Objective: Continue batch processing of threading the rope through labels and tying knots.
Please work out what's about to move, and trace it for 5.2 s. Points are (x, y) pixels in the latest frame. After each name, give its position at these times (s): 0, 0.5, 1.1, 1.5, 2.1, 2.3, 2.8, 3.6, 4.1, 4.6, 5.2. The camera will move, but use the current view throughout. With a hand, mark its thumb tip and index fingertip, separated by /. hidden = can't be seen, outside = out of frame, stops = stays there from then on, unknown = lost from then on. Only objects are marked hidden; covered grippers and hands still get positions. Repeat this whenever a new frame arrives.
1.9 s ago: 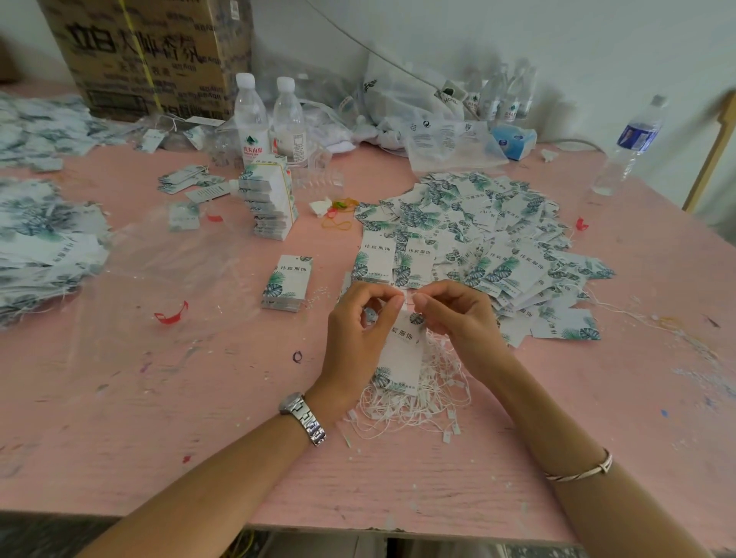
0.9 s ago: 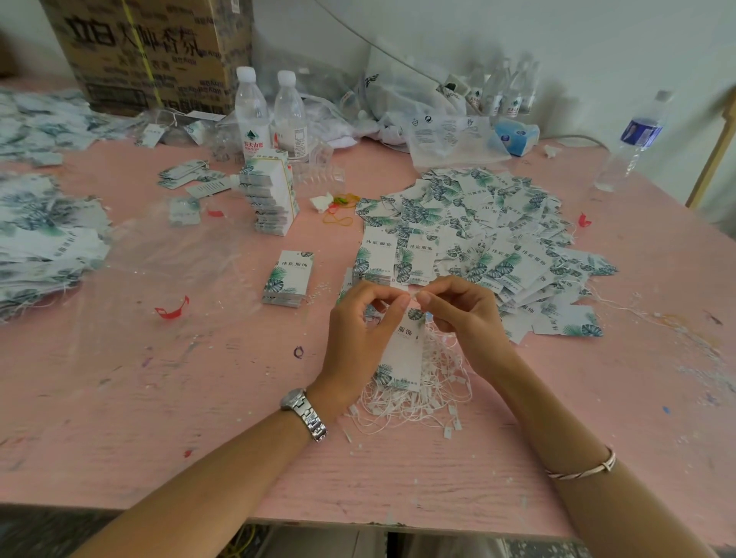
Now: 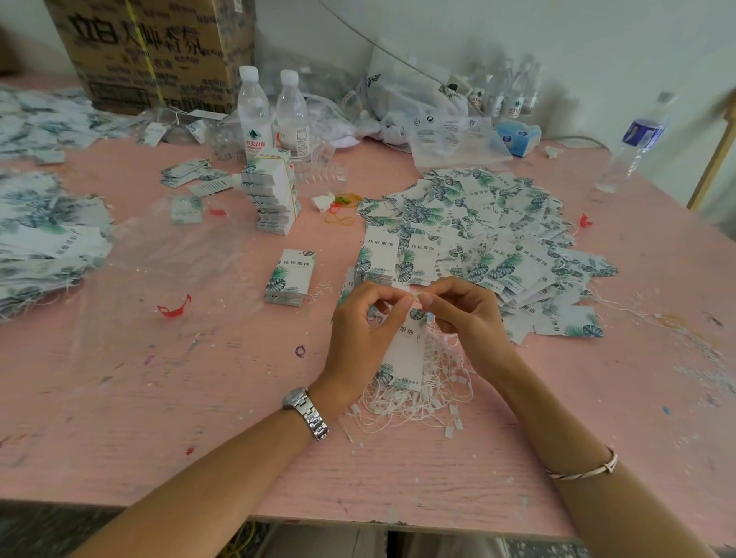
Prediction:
white leaf-print label pair: (405, 349) (406, 349) (407, 356) (407, 357) (408, 357) (407, 352) (408, 349) (404, 307) (484, 238) (524, 268) (534, 271)
thin white string: (415, 297) (415, 300) (421, 315) (420, 317) (420, 315) (421, 306) (437, 299) hidden hidden hidden hidden
left hand: (408, 301)/(408, 298) (410, 301)/(408, 299) (419, 322)/(415, 319) (417, 320)/(410, 319) (418, 319)/(411, 318) (422, 309)/(411, 305) (401, 299)/(403, 286) (386, 284)/(379, 268) (378, 282)/(375, 273) (369, 305)/(386, 293) (391, 304)/(385, 304)
right hand: (422, 295)/(422, 298) (420, 296)/(421, 298) (421, 316)/(426, 322) (419, 316)/(424, 322) (418, 317)/(422, 321) (423, 307)/(426, 314) (458, 285)/(468, 289) (442, 279)/(420, 286) (490, 269)/(489, 259) (528, 278)/(538, 261) (457, 276)/(448, 275)

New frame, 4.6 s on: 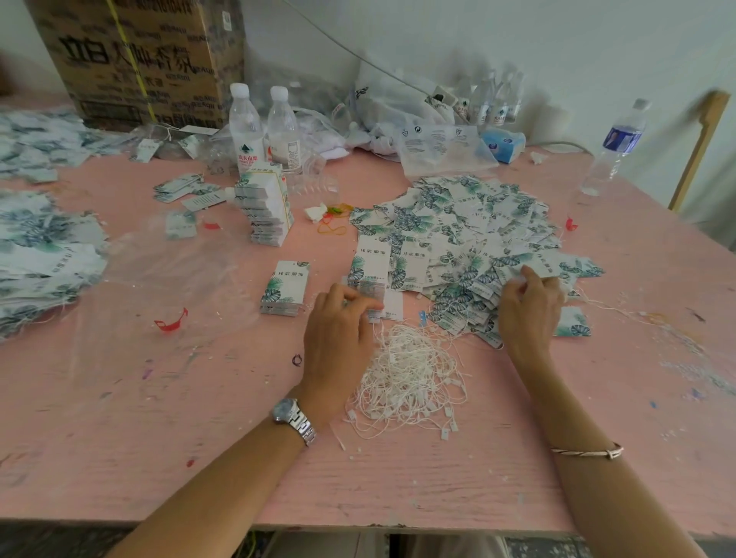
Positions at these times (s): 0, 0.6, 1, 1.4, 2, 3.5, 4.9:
white leaf-print label: (370, 259) (370, 259) (370, 259) (370, 259) (370, 259) (370, 259) (416, 308)
thin white string: hidden hidden (401, 320) (415, 309) (439, 286) (411, 318) (438, 287)
left hand: (363, 312)/(380, 300) (385, 311)/(379, 311) (395, 307)/(385, 306) (377, 297)/(372, 301) (403, 310)/(399, 308) (408, 320)/(399, 315) (409, 318)/(396, 328)
right hand: (517, 281)/(526, 264) (447, 282)/(439, 281) (404, 317)/(403, 322) (425, 314)/(428, 323) (483, 265)/(471, 278) (415, 319)/(405, 325) (439, 287)/(444, 293)

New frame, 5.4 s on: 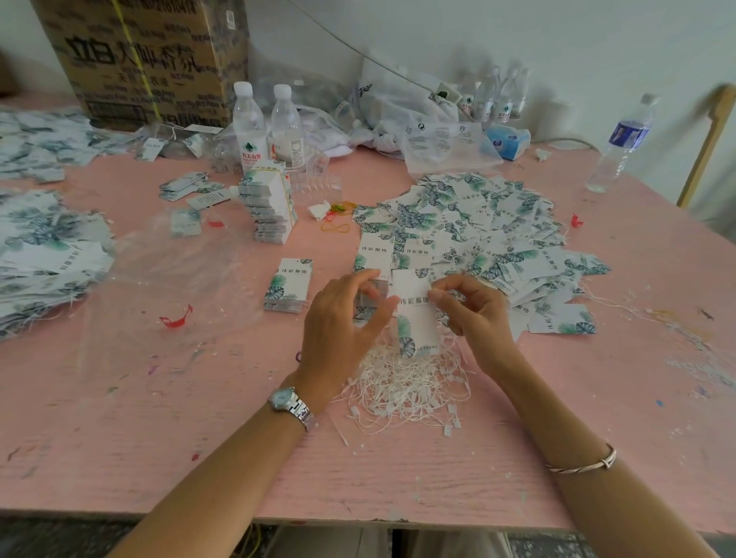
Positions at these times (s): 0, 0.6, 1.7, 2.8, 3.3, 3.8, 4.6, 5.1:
white leaf-print label: (414, 313) (410, 341) (405, 347) (412, 355) (411, 356) (410, 356) (408, 357) (412, 349)
white leaf-print label: (289, 280) (289, 280) (289, 280) (289, 280) (290, 280) (283, 275) (285, 270) (375, 290)
thin white string: (430, 293) (401, 293) (405, 298) (408, 305) (406, 308) (405, 309) (403, 311) (412, 296)
left hand: (395, 296)/(378, 272) (399, 299)/(400, 287) (400, 303)/(394, 301) (288, 269)/(266, 254) (273, 277)/(261, 283) (260, 266)/(258, 277) (264, 262)/(259, 277) (358, 276)/(348, 298)
right hand: (433, 290)/(434, 292) (420, 300)/(412, 299) (420, 300)/(407, 302) (414, 305)/(411, 312) (412, 310)/(406, 317) (411, 311)/(407, 316) (409, 308)/(405, 315) (420, 298)/(418, 301)

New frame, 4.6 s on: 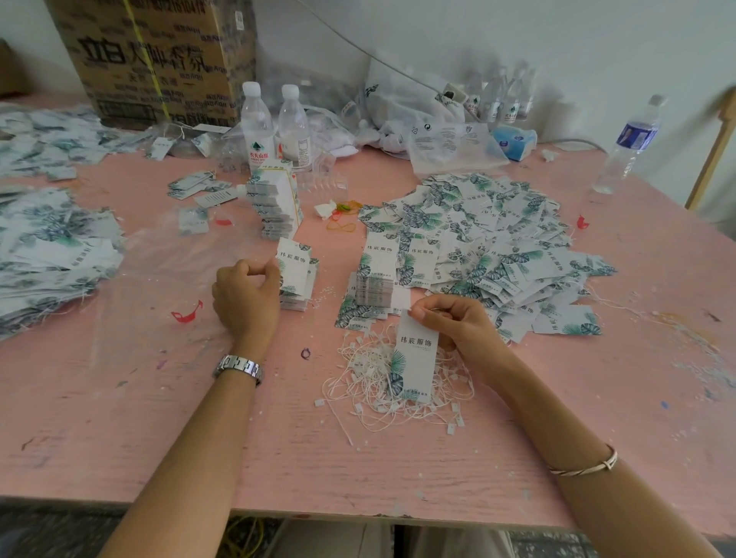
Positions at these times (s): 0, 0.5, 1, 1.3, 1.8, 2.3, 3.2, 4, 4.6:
white leaf-print label: (292, 268) (381, 288) (410, 313) (413, 316) (414, 327) (409, 342) (401, 346) stops
thin white string: (408, 309) (417, 295) hidden hidden hidden (413, 296) (434, 302) (414, 294) (412, 304)
left hand: (271, 260)/(266, 275) (363, 274)/(353, 296) (391, 302)/(382, 317) (393, 307)/(385, 324) (398, 317)/(388, 333) (407, 298)/(403, 289) (387, 294)/(387, 298) (401, 300)/(403, 289) (403, 306)/(404, 303)
right hand: (414, 307)/(410, 314) (425, 297)/(423, 300) (434, 296)/(430, 289) (436, 298)/(430, 289) (434, 298)/(426, 293) (422, 305)/(414, 298) (464, 292)/(468, 289) (430, 299)/(419, 294) (420, 307)/(416, 302)

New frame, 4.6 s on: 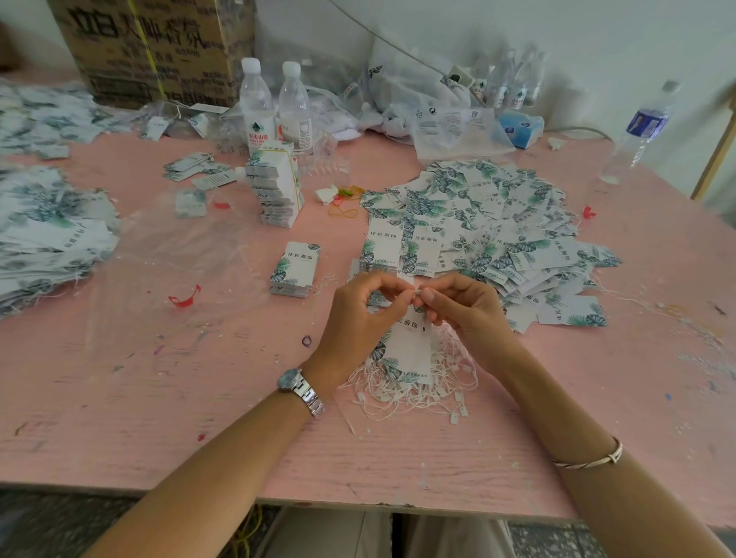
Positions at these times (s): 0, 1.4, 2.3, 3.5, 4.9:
white leaf-print label: (409, 344) (408, 345) (421, 322) (531, 256) hidden
white leaf-print label: (406, 338) (407, 340) (416, 308) (529, 252) (535, 250)
left hand: (407, 293)/(408, 290) (416, 302)/(409, 300) (404, 286)/(403, 264) (398, 299)/(402, 289) (420, 312)/(413, 316)
right hand: (425, 295)/(422, 290) (419, 297)/(415, 299) (450, 274)/(451, 268) (518, 273)/(535, 272) (497, 249)/(487, 254)

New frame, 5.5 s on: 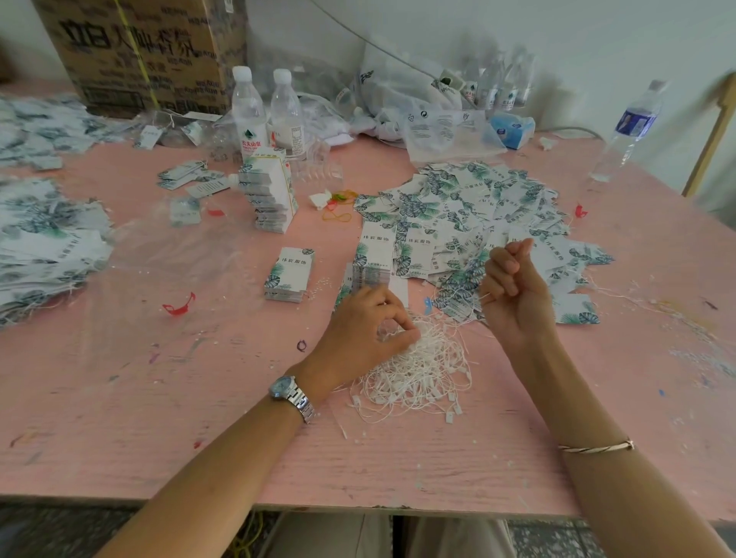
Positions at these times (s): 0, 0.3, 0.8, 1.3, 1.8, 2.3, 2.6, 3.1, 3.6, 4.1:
white leaf-print label: (375, 245) (375, 245) (375, 245) (375, 245) (375, 245) (375, 247) (374, 246) (416, 281) (411, 301) (405, 316)
thin white string: (458, 297) (457, 299) (464, 292) (419, 307) (416, 301) (417, 299) (419, 297) (436, 275) (422, 291) (412, 272)
left hand: (419, 333)/(410, 329) (420, 335)/(417, 321) (419, 337)/(410, 329) (415, 307)/(417, 291) (386, 283)/(381, 261) (358, 272)/(360, 264) (360, 261)/(357, 266) (402, 290)/(391, 301) (398, 282)/(376, 240) (393, 281)/(392, 268)
right hand: (518, 244)/(511, 250) (506, 241)/(495, 253) (530, 236)/(519, 246) (418, 305)/(420, 319) (418, 299)/(417, 303) (419, 295)/(419, 302) (419, 293)/(421, 300) (442, 275)/(442, 278) (425, 288)/(423, 290) (437, 279)/(436, 280)

